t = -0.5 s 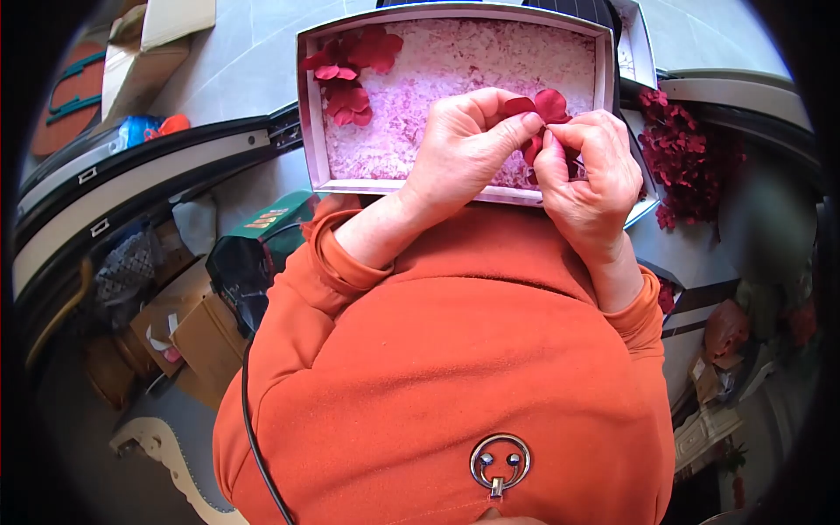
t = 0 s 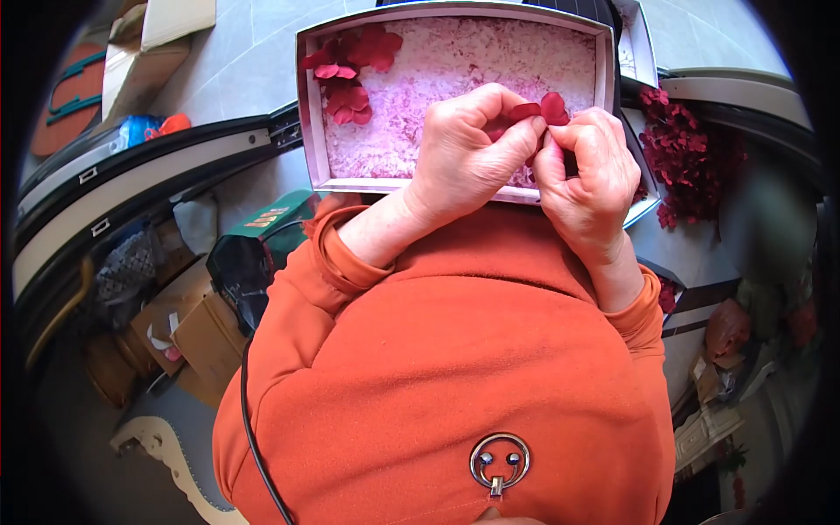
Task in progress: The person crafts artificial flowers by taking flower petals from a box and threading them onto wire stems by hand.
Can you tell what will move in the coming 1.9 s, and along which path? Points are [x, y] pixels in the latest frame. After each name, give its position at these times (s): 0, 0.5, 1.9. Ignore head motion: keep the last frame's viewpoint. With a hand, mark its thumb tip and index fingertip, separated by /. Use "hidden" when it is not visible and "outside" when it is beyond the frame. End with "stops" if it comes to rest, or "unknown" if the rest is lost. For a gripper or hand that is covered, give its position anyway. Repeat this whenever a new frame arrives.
red artificial flower sprig on wire stem: [542, 123] [535, 118] [525, 121]
left hand: [533, 124]/[533, 116] [532, 110]/[534, 108] [512, 96]/[512, 101]
right hand: [548, 137]/[558, 137] [553, 128]/[563, 128] [558, 139]/[544, 102]

